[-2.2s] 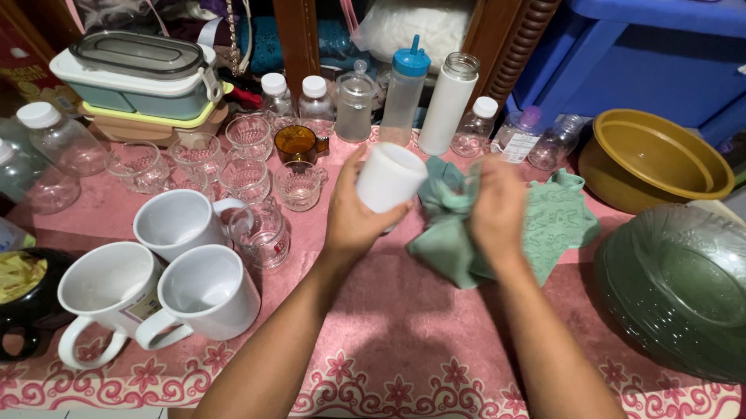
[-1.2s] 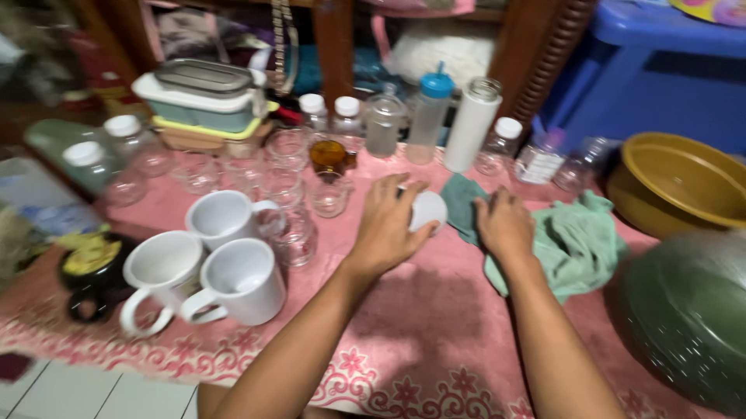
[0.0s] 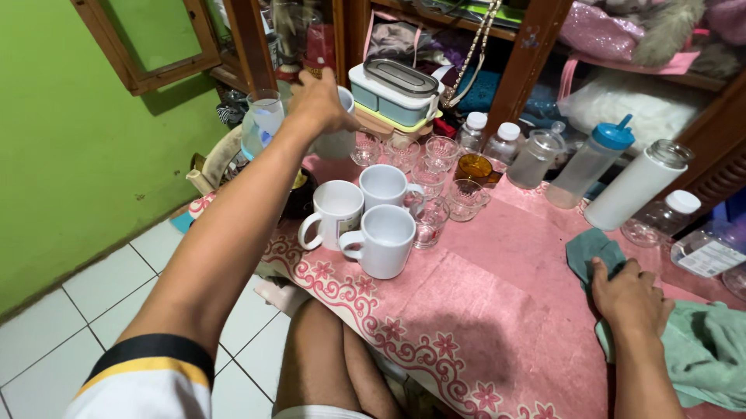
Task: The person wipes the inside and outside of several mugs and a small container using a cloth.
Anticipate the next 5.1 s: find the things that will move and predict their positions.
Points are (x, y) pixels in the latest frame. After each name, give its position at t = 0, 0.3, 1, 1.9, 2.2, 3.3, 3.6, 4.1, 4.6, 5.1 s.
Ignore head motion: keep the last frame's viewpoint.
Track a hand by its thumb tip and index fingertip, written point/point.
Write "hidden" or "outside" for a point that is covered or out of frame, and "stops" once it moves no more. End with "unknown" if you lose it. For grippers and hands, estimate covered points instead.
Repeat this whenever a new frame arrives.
plain white mug: (335, 126) (333, 147) (331, 161) (340, 159) stops
plain white mug: (386, 241) (386, 241) (386, 241) (421, 279) (561, 269) (561, 233) (567, 241) (569, 245) (554, 245) (553, 249)
small dark teal cloth: (592, 256) (592, 256) (592, 256) (592, 256) (592, 256) (565, 236) (578, 231) (578, 258) (564, 264) (554, 240)
left hand: (355, 132)/(327, 78) (344, 158)/(341, 104) (334, 174)/(354, 131) (427, 284)/(419, 261) (585, 264)/(569, 267) (537, 193)/(574, 224) (546, 203)/(589, 226) (544, 206)/(585, 227) (535, 200)/(572, 223) (531, 201)/(562, 226)
right hand: (595, 262)/(630, 265) (596, 260)/(632, 261) (600, 259)/(635, 264) (653, 277)/(647, 278) (691, 290)/(698, 298) (579, 243)/(583, 228) (580, 234)/(596, 231) (571, 244)/(584, 248) (584, 237)/(581, 244) (590, 247)/(581, 241)

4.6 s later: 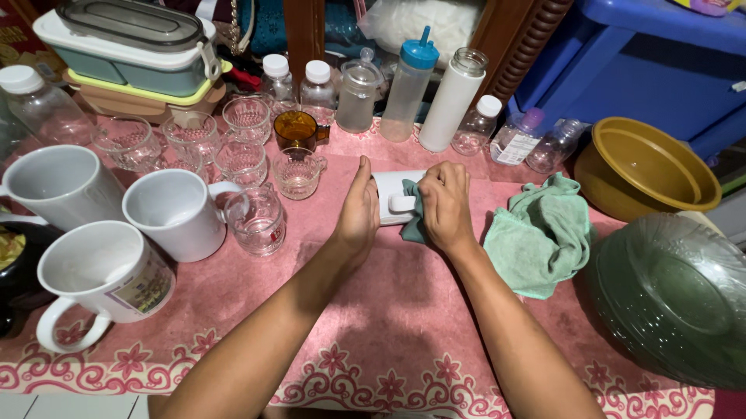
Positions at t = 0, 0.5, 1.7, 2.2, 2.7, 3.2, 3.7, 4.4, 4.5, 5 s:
plain white mug: (400, 197) (400, 201) (395, 204) (409, 212) (392, 193) (397, 192) (401, 203) (412, 190) (405, 193) (408, 198)
small dark teal cloth: (415, 212) (398, 191) (412, 208) (419, 211) (405, 194) (419, 194) (408, 187) (438, 186) (430, 191) (412, 199)
left hand: (363, 159)/(408, 169) (360, 159)/(401, 173) (360, 159)/(398, 186) (393, 177)/(399, 212) (358, 159)/(389, 182) (354, 149)/(406, 169) (367, 169)/(408, 179) (346, 153)/(415, 170) (341, 149)/(416, 172) (389, 190)/(416, 189)
right hand: (422, 186)/(422, 190) (430, 194)/(421, 190) (416, 196)/(408, 166) (427, 186)/(418, 175) (413, 187)/(405, 163) (414, 200)/(415, 167) (398, 194)/(397, 169) (440, 173)/(445, 156) (429, 194)/(440, 163) (424, 176)/(421, 166)

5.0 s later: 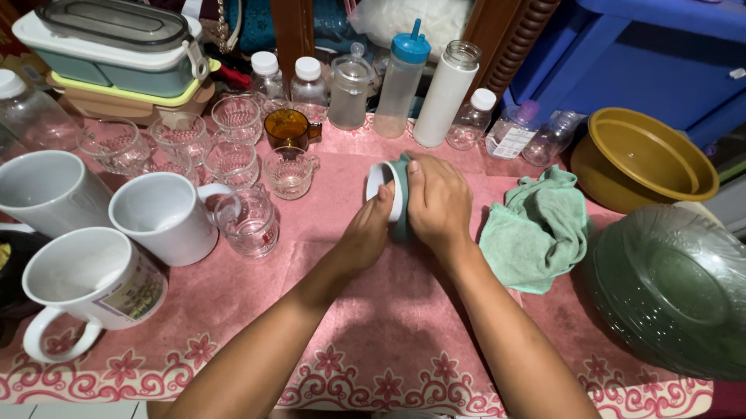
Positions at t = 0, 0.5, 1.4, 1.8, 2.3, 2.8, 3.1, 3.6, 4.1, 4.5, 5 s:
plain white mug: (399, 194) (392, 193) (405, 191) (389, 189) (372, 177) (381, 175) (373, 168) (381, 188) (392, 188) (414, 192) (399, 179)
small dark teal cloth: (402, 196) (386, 192) (431, 192) (385, 167) (397, 166) (416, 201) (419, 192) (454, 160) (405, 181) (426, 212) (408, 214)
left hand: (377, 188)/(405, 185) (355, 180)/(393, 185) (348, 164)/(406, 171) (343, 163)/(397, 169) (312, 158)/(376, 155) (329, 156)/(369, 147) (325, 150)/(364, 144) (390, 215)/(392, 194) (396, 207)/(389, 187) (378, 191)/(370, 156) (355, 158)/(394, 187)
right hand: (411, 172)/(408, 162) (396, 180)/(387, 158) (428, 166)/(421, 162) (395, 196)/(390, 163) (400, 185)/(402, 145) (429, 169)/(406, 155) (433, 167)/(422, 174) (484, 150)/(460, 152) (413, 205)/(406, 188) (411, 219)/(415, 212) (417, 198)/(422, 206)

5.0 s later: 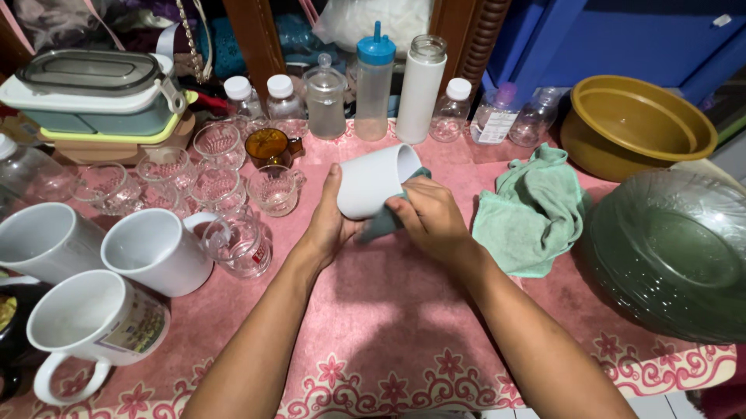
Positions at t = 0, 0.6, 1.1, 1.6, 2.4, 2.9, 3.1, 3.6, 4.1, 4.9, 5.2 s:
plain white mug: (375, 183) (383, 181) (396, 191) (388, 188) (401, 186) (373, 166) (369, 163) (362, 166) (362, 176) (363, 194) (375, 186)
light green towel: (529, 213) (529, 213) (529, 213) (529, 213) (529, 213) (529, 213) (525, 219) (516, 205) (479, 194) (494, 213) (495, 211)
small dark teal cloth: (387, 216) (416, 204) (438, 203) (432, 211) (465, 197) (441, 173) stops
left hand: (331, 168)/(375, 191) (337, 175)/(358, 163) (395, 228)/(383, 163) (348, 171)/(386, 198) (401, 222)/(381, 160) (371, 187)/(335, 152) (363, 182)/(330, 153) (344, 172)/(335, 155) (316, 168)/(344, 160) (322, 167)/(364, 185) (348, 180)/(358, 162)
right hand: (392, 200)/(400, 206) (418, 175)/(406, 206) (434, 163)/(409, 186) (405, 191)/(412, 210) (456, 150)/(436, 160) (528, 164)/(533, 156) (563, 175)/(586, 160) (523, 142)/(530, 136) (480, 139)/(465, 150) (370, 228)/(385, 223) (415, 182)/(392, 200)

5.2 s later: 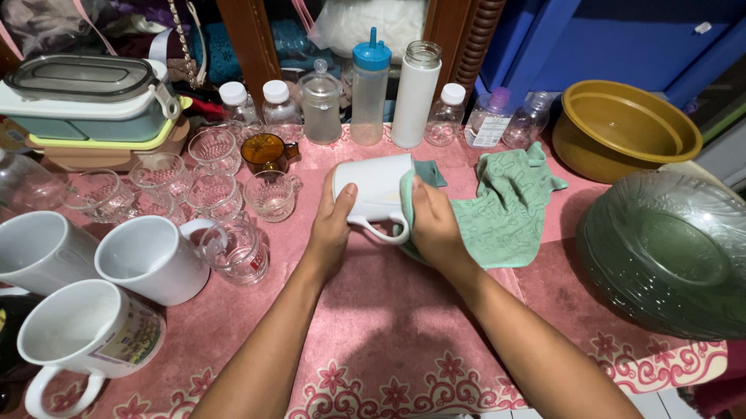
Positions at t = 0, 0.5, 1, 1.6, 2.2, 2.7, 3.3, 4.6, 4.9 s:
plain white mug: (373, 190) (378, 193) (371, 194) (387, 187) (382, 188) (393, 186) (376, 189) (390, 190) (381, 197)
light green towel: (492, 213) (502, 214) (512, 211) (529, 211) (516, 210) (523, 211) (518, 209) stops
left hand: (345, 184)/(354, 166) (360, 195)/(347, 157) (313, 169)/(374, 194) (369, 206)/(369, 167) (366, 199)/(363, 164) (368, 200)/(352, 157) (365, 197)/(354, 160) (381, 225)/(355, 159) (384, 231)/(363, 162)
right hand: (413, 185)/(390, 203) (412, 175)/(385, 188) (375, 226)/(390, 228) (428, 170)/(403, 189) (427, 178)/(410, 206) (431, 164)/(403, 173) (407, 183)/(391, 203) (463, 155)/(434, 160) (433, 167)/(420, 159)

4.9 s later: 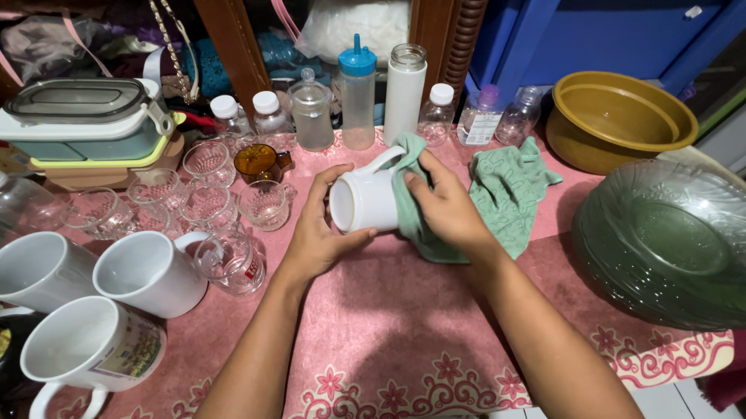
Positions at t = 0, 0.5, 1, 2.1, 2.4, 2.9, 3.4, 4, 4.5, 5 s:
plain white mug: (368, 201) (382, 215) (364, 231) (351, 183) (336, 201) (350, 211) (327, 188) (359, 206) (353, 198) (348, 200)
light green towel: (487, 204) (490, 203) (486, 205) (478, 205) (471, 212) (463, 211) (450, 214) (458, 215) (468, 213) (454, 214)
left hand: (373, 235)/(349, 168) (386, 245)/(380, 182) (364, 240)/(361, 179) (317, 186)/(319, 167) (296, 184)/(326, 169) (318, 187)/(339, 184) (330, 200)/(321, 166) (349, 213)/(355, 173) (319, 205)/(335, 175) (314, 192)/(342, 178)
right hand: (419, 168)/(407, 161) (415, 182)/(412, 173) (395, 206)/(389, 191) (397, 183)/(391, 182) (378, 204)/(364, 189) (366, 212)/(358, 171) (350, 224)/(328, 187) (369, 198)/(364, 153) (384, 183)/(365, 162) (361, 213)/(349, 175)

